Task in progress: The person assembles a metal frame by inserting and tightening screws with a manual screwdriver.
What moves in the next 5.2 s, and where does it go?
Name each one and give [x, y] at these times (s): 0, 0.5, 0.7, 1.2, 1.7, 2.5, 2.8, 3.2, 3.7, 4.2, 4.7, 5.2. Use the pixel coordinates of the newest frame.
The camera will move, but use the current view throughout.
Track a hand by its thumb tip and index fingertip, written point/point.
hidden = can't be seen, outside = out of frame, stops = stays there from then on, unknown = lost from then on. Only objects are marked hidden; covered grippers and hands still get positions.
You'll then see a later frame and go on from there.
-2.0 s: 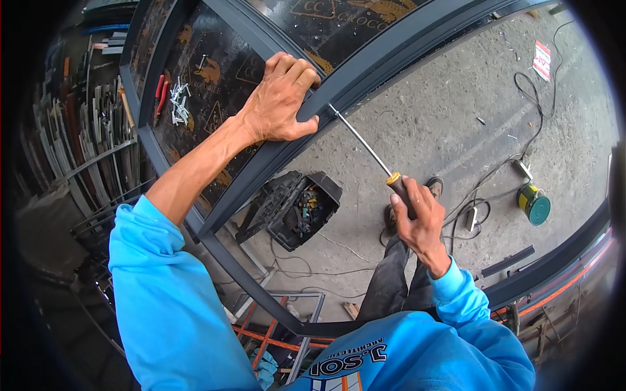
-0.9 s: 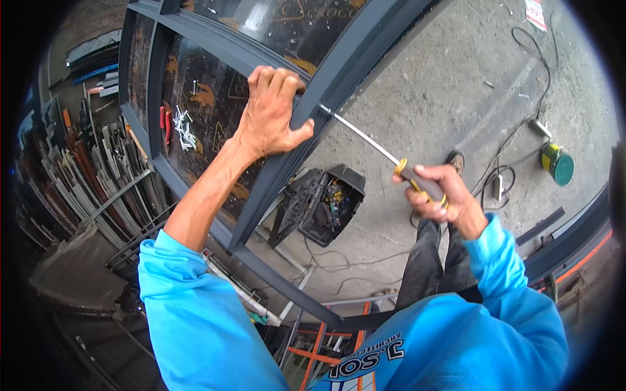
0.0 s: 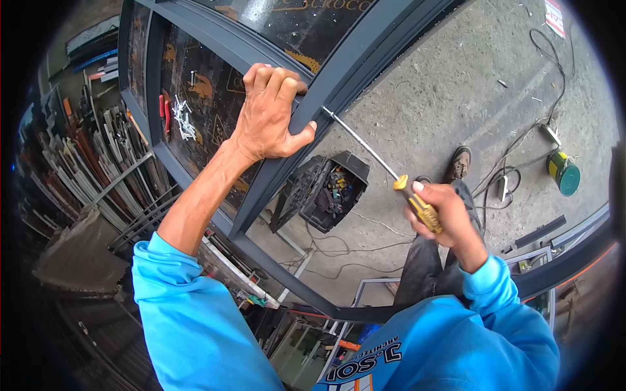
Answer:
screwdriver with yellow and brown handle: [392, 175] [397, 172] [399, 165] [399, 161] [399, 162] [396, 168] [395, 162] [392, 162] [394, 163] [390, 168] [391, 183] [389, 168]
left hand: [307, 124]/[298, 89] [307, 124]/[299, 89] [307, 124]/[299, 89] [309, 123]/[298, 89] [308, 121]/[295, 88] [312, 119]/[295, 82] [314, 119]/[289, 82] [287, 70]/[247, 62] [276, 75]/[223, 68] [351, 165]/[357, 124] [343, 132]/[354, 129] [344, 132]/[350, 129]
right hand: [412, 193]/[409, 178] [406, 197]/[407, 175] [406, 194]/[417, 177] [407, 190]/[418, 176] [407, 194]/[415, 178] [413, 197]/[405, 182] [411, 187]/[419, 169] [408, 189]/[414, 174] [403, 186]/[410, 166] [407, 194]/[418, 176] [400, 215]/[421, 196] [408, 185]/[398, 186]

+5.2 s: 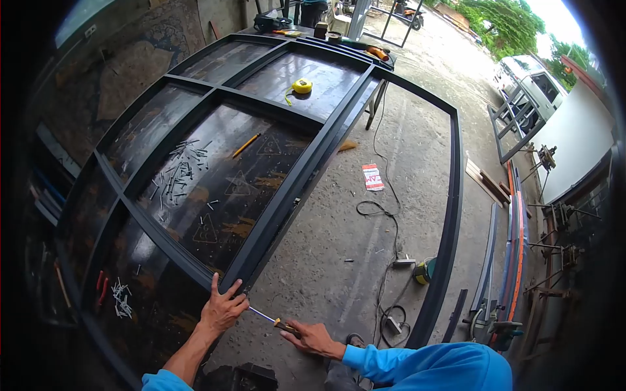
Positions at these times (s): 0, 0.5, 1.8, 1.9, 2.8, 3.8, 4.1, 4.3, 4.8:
right hand: [285, 323]/[282, 330] [289, 323]/[285, 327] [289, 329]/[292, 320] [287, 328]/[287, 319] [286, 334]/[286, 325] [287, 333]/[286, 316] [289, 317]/[280, 329] [285, 325]/[286, 313] [287, 320]/[281, 331]

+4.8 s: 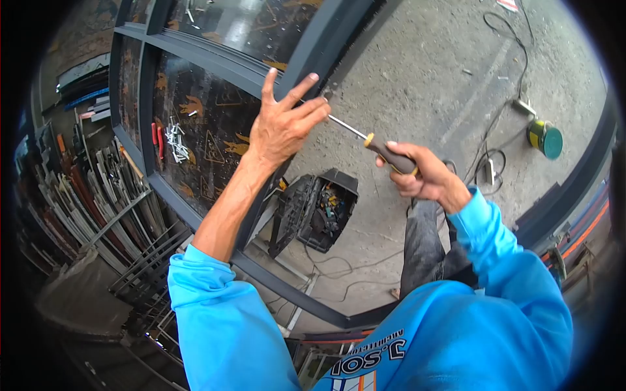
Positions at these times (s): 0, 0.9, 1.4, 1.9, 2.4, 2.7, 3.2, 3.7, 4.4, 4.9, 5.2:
left hand: [318, 116]/[324, 111] [323, 118]/[326, 112] [323, 117]/[328, 110] [324, 118]/[327, 111] [251, 69]/[209, 71] [260, 74]/[246, 64] [298, 115]/[275, 84] [294, 106]/[279, 87] [294, 106]/[277, 84] [264, 80]/[232, 71] [260, 78]/[248, 92]
right hand: [390, 150]/[376, 164] [390, 163]/[393, 143] [386, 157]/[390, 145] [382, 155]/[381, 148] [386, 147]/[370, 158] [382, 155]/[389, 129] [385, 156]/[390, 136] [376, 151]/[381, 131] [373, 147]/[374, 130] [375, 152]/[379, 140] [373, 154]/[377, 136]

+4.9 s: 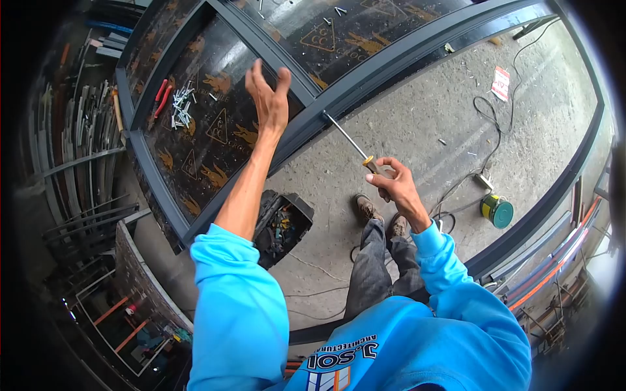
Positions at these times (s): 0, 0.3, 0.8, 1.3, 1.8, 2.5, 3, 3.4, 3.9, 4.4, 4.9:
screwdriver with yellow and brown handle: [363, 154] [358, 158] [361, 155] [361, 154] [361, 155] [410, 185] [468, 178] [451, 167] [458, 217] [401, 198] [392, 208]
silver screw: hidden hidden hidden hidden hidden hidden hidden hidden hidden [335, 135] [327, 149]
left hand: [316, 87]/[284, 68] [305, 84]/[286, 91] [302, 79]/[277, 81] [299, 83]/[276, 84] [298, 82]/[271, 76] [304, 66]/[279, 51] outside/[286, 1] [287, 6]/[273, 10] [279, 1]/[272, 6] [333, 132]/[339, 132] [328, 149]/[334, 149]
right hand: [369, 174]/[372, 167] [366, 175]/[372, 163] [377, 163]/[363, 170] [371, 164]/[364, 156] [369, 167]/[369, 165] [422, 195]/[411, 205] [472, 197]/[468, 194] [462, 189]/[457, 175] [455, 240]/[458, 225] [414, 226]/[415, 206] [407, 227]/[405, 208]

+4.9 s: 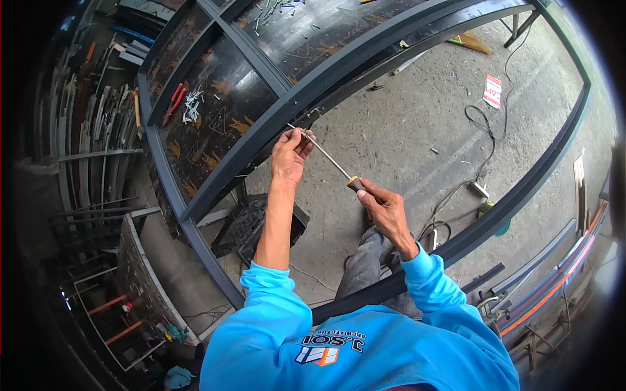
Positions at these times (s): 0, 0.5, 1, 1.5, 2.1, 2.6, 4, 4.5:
screwdriver with yellow and brown handle: [347, 176] [334, 162] [327, 152] stops
silver screw: [294, 129] [296, 111] [291, 106] stops
left hand: [295, 129]/[300, 130] [299, 116]/[301, 114] [292, 110]/[294, 106] stops
right hand: [361, 193]/[362, 179] [341, 185]/[347, 168] [335, 173]/[339, 159] [333, 171]/[336, 154] [333, 170]/[336, 154] [333, 170]/[336, 152] [351, 168]/[333, 165] [349, 171]/[343, 164]

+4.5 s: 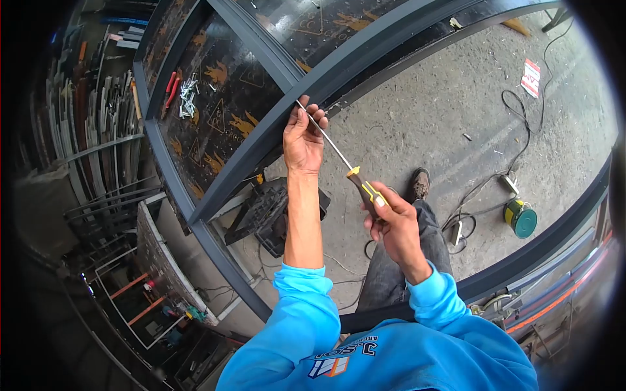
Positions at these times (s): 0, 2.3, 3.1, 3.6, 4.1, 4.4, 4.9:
screwdriver with yellow and brown handle: [348, 166] [362, 154] [356, 160] [348, 163] [352, 164] [345, 163] [342, 165]
left hand: [299, 111]/[304, 97] [314, 115]/[323, 103] [312, 126]/[309, 102] [319, 121]/[313, 105] [318, 115]/[311, 101] [303, 108]/[297, 105] [263, 37]/[235, 38]
right hand: [378, 200]/[370, 184] [392, 177]/[369, 174] [379, 179]/[351, 189] [351, 204]/[365, 180] [364, 180]/[353, 178] [354, 186]/[354, 175] [348, 192]/[356, 171]

